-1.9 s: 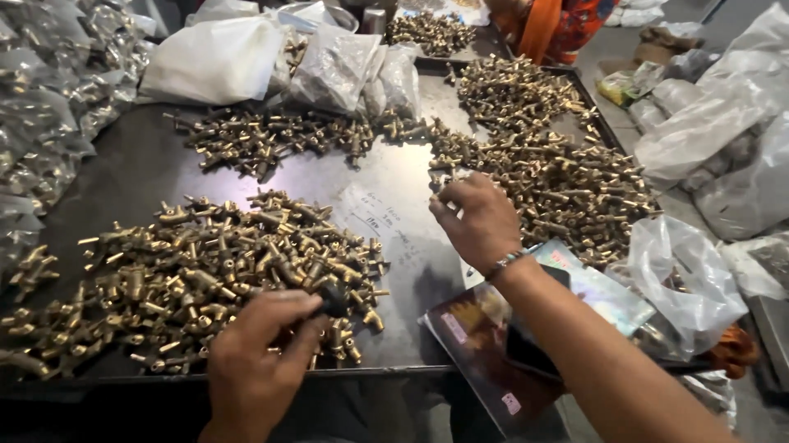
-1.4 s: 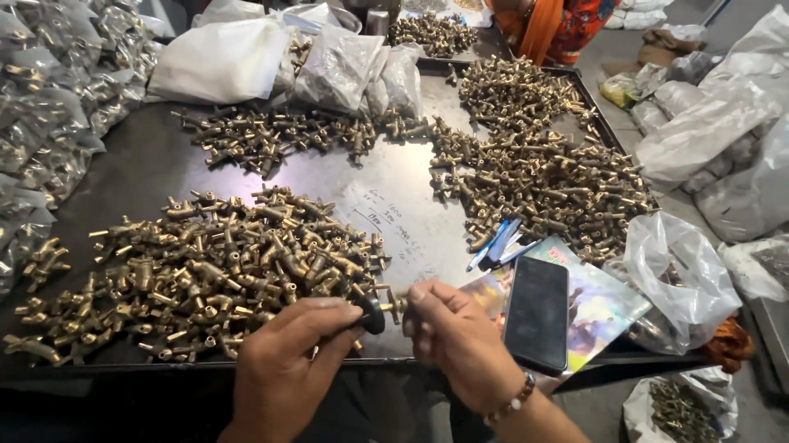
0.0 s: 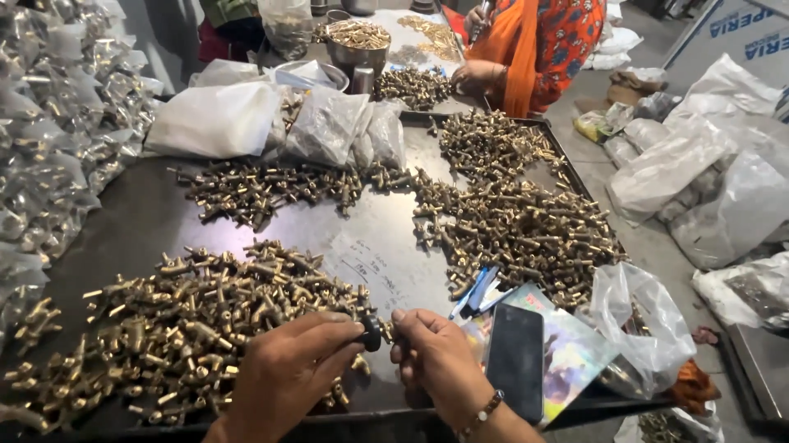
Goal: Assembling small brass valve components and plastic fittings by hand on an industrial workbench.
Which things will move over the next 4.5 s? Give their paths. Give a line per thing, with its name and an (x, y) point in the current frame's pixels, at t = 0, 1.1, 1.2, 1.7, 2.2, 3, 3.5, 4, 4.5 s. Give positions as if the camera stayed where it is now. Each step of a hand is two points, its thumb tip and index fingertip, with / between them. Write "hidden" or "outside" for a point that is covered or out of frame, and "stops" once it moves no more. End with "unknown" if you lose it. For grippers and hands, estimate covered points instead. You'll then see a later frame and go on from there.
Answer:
black plastic knob: (369, 332) (410, 310) (395, 324) (384, 318) (271, 280) (373, 310) (387, 306) (383, 305) (343, 296)
brass valve: (388, 330) (420, 323) (412, 325) (411, 319) hidden hidden hidden hidden hidden
brass valve: hidden hidden hidden hidden (454, 267) (399, 314) (409, 309) (399, 308) (362, 299)
left hand: (358, 349)/(356, 328) (394, 322)/(399, 310) (383, 326)/(383, 323) (373, 337)/(377, 321) (264, 297)/(254, 281) (361, 324)/(360, 305) (374, 318)/(376, 298) (371, 316)/(372, 296) (327, 308)/(325, 289)
right hand: (399, 315)/(398, 338) (423, 312)/(419, 332) (421, 319)/(414, 319) (424, 309)/(425, 339) (453, 281)/(456, 267) (416, 317)/(407, 311) (429, 311)/(417, 306) (413, 310)/(405, 303) (368, 300)/(364, 295)

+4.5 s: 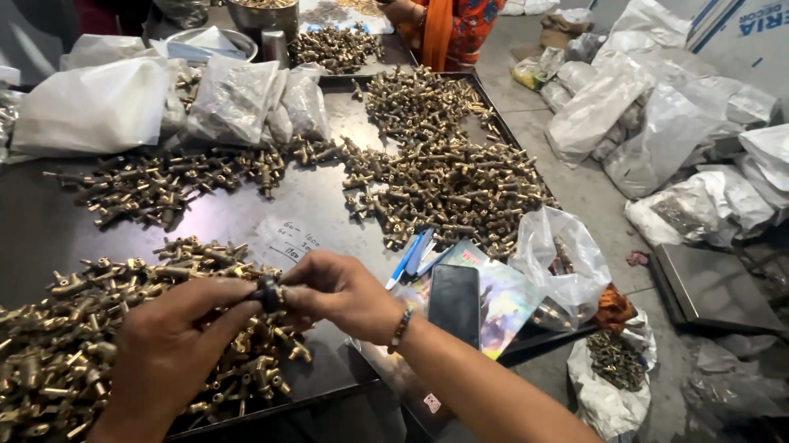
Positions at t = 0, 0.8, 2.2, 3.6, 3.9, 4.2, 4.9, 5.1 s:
black plastic knob: (266, 293) (223, 302) (282, 199) (252, 282) (257, 284) (129, 264) (261, 275) (272, 269)
brass valve: (285, 294) (240, 291) hidden hidden hidden hidden hidden hidden
brass valve: hidden hidden (325, 197) (268, 274) (278, 282) (244, 276) hidden hidden
left hand: (249, 309)/(245, 288) (206, 318)/(201, 302) (274, 208)/(269, 191) (230, 286)/(238, 279) (239, 303)/(234, 283) (118, 285)/(98, 279) (250, 289)/(248, 274) (260, 284)/(255, 267)
right hand: (291, 294)/(286, 289) (248, 288)/(240, 283) (317, 205)/(330, 201) (280, 282)/(271, 269) (285, 270)/(279, 277) (265, 270)/(265, 224) (326, 236)/(333, 221) (325, 228)/(335, 220)

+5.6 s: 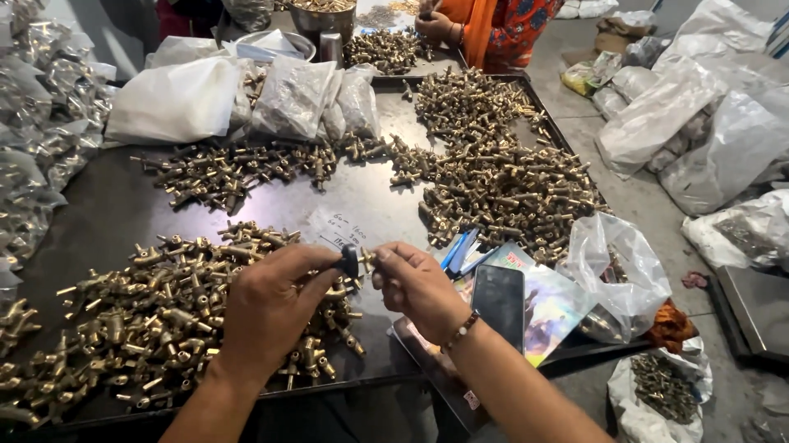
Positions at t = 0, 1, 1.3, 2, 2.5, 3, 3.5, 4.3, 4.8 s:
black plastic knob: (349, 261) (342, 277) (241, 251) (315, 270) (343, 274) (348, 277) (356, 281) (349, 300) (260, 264)
brass valve: (369, 261) (363, 278) (317, 256) (369, 317) stops
brass valve: hidden hidden hidden (403, 223) (368, 258) (372, 274) (380, 283) (372, 297) hidden
left hand: (337, 273)/(337, 262) (330, 292)/(328, 273) (241, 266)/(231, 253) (304, 286)/(302, 274) (332, 289)/(328, 272) (338, 291)/(336, 274) (341, 295)/(343, 276) (334, 313)/(332, 297) (247, 281)/(238, 264)
right hand: (386, 252)/(377, 257) (364, 255)/(371, 286) (337, 266)/(340, 245) (399, 233)/(403, 221) (380, 250)/(382, 244) (385, 262)/(382, 278) (387, 269)/(384, 285) (376, 281)/(375, 308) (437, 230)/(425, 213)

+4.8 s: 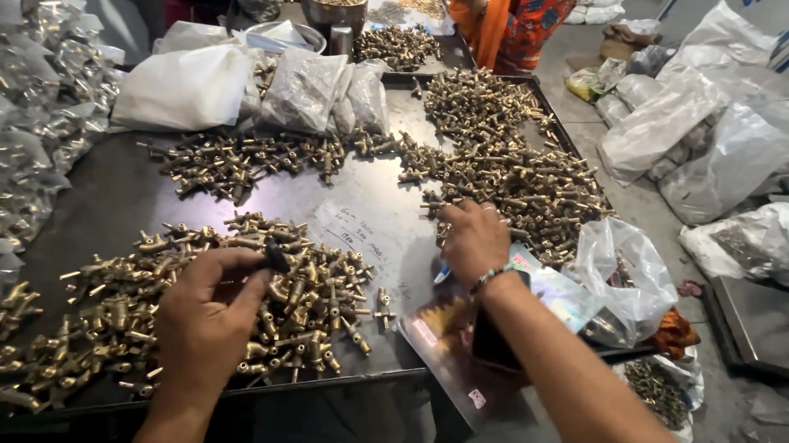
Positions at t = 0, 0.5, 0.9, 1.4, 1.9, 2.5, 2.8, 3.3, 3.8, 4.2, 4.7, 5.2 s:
black plastic knob: (275, 257) (350, 273) (375, 265) (389, 284) (372, 282) (296, 259) (330, 264) (376, 271) (393, 287) (390, 295) (388, 292) (282, 256)
brass valve: (445, 229) (418, 244) (409, 257) (404, 283) (390, 284) hidden hidden hidden hidden hidden hidden hidden
brass valve: hidden hidden hidden (446, 244) (446, 244) (446, 244) (439, 242) (410, 276) (409, 288) (407, 297) (406, 293) hidden
left hand: (262, 274)/(253, 256) (338, 284)/(335, 269) (362, 275)/(363, 257) (378, 291)/(380, 272) (355, 297)/(358, 276) (281, 272)/(274, 255) (317, 277)/(312, 260) (363, 282)/(361, 264) (376, 296)/(379, 279) (376, 304)/(379, 285) (372, 302)/(371, 286) (273, 272)/(263, 254)
right hand: (449, 229)/(437, 212) (417, 252)/(425, 244) (422, 265)/(412, 259) (414, 275)/(403, 281) (396, 271)/(394, 294) (447, 221)/(461, 219) (431, 249)/(449, 248) (422, 278)/(415, 272) (423, 282)/(410, 297) (412, 296)/(403, 293) (410, 282)/(408, 307) (390, 254)/(397, 220)

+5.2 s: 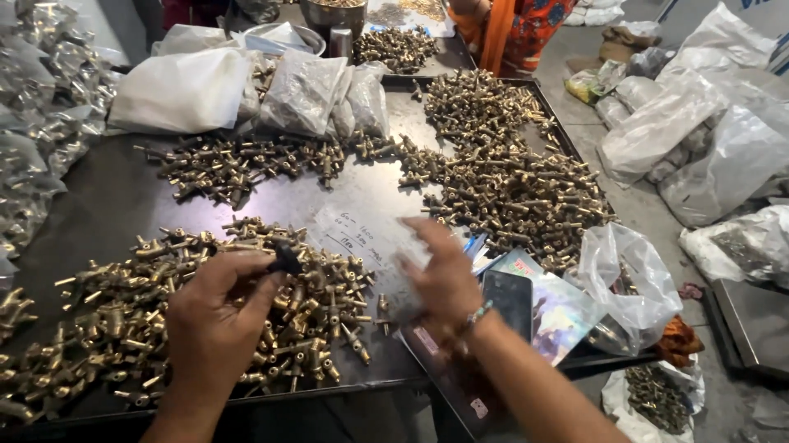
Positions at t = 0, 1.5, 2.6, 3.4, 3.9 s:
black plastic knob: (285, 258) (359, 295) (310, 267) (361, 268) (375, 281)
brass valve: hidden hidden (427, 214) (396, 276) (399, 279)
left hand: (276, 275)/(266, 256) (346, 297)/(352, 292) (296, 280)/(293, 262) (351, 282)/(349, 267) (360, 295)/(360, 275)
right hand: (393, 256)/(400, 222) (393, 302)/(392, 289) (430, 218)/(434, 211) (416, 267)/(392, 269) (422, 267)/(411, 281)

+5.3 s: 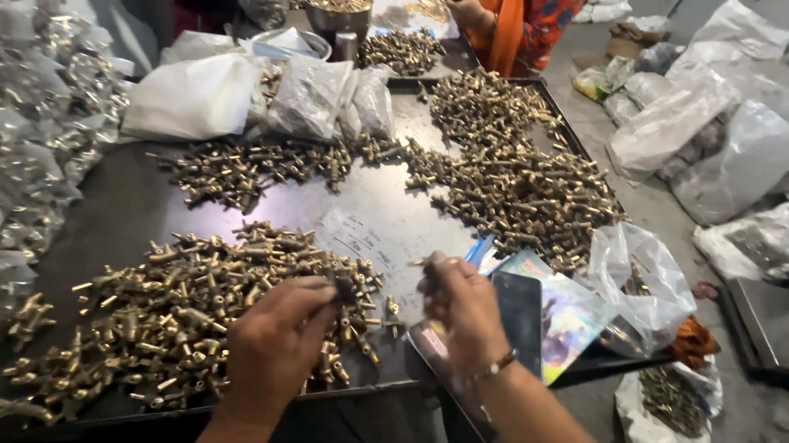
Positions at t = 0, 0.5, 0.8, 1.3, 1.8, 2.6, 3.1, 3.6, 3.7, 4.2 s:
black plastic knob: (344, 290) (290, 280) (305, 278) (357, 287) (370, 320) (324, 315) (283, 300) (306, 303) (308, 304) (325, 314)
brass valve: (428, 267) (335, 213) (291, 188) stops
brass valve: hidden hidden (431, 199) (391, 272) (393, 315) (434, 294) hidden hidden hidden hidden
handful of brass valves: hidden hidden hidden hidden hidden hidden (468, 204) (430, 244) stops
bunch of blue and white pens: (482, 253) (482, 253) (482, 253) (482, 253) (482, 253) (482, 253) (482, 253) (423, 287) (426, 288) (419, 291)
left hand: (337, 307)/(334, 293) (279, 299)/(271, 280) (294, 295)/(287, 278) (340, 307)/(337, 286) (353, 338)/(350, 317) (317, 334)/(304, 316) (273, 315)/(264, 301) (294, 321)/(288, 308) (294, 322)/(288, 310) (316, 331)/(308, 314)
right hand: (432, 261)/(429, 277) (392, 211)/(397, 195) (431, 201)/(440, 197) (407, 270)/(396, 269) (403, 319)/(397, 310) (440, 289)/(436, 292) (466, 223)/(476, 183) (451, 238)/(454, 193) (456, 241)/(464, 210) (425, 293)/(426, 281)

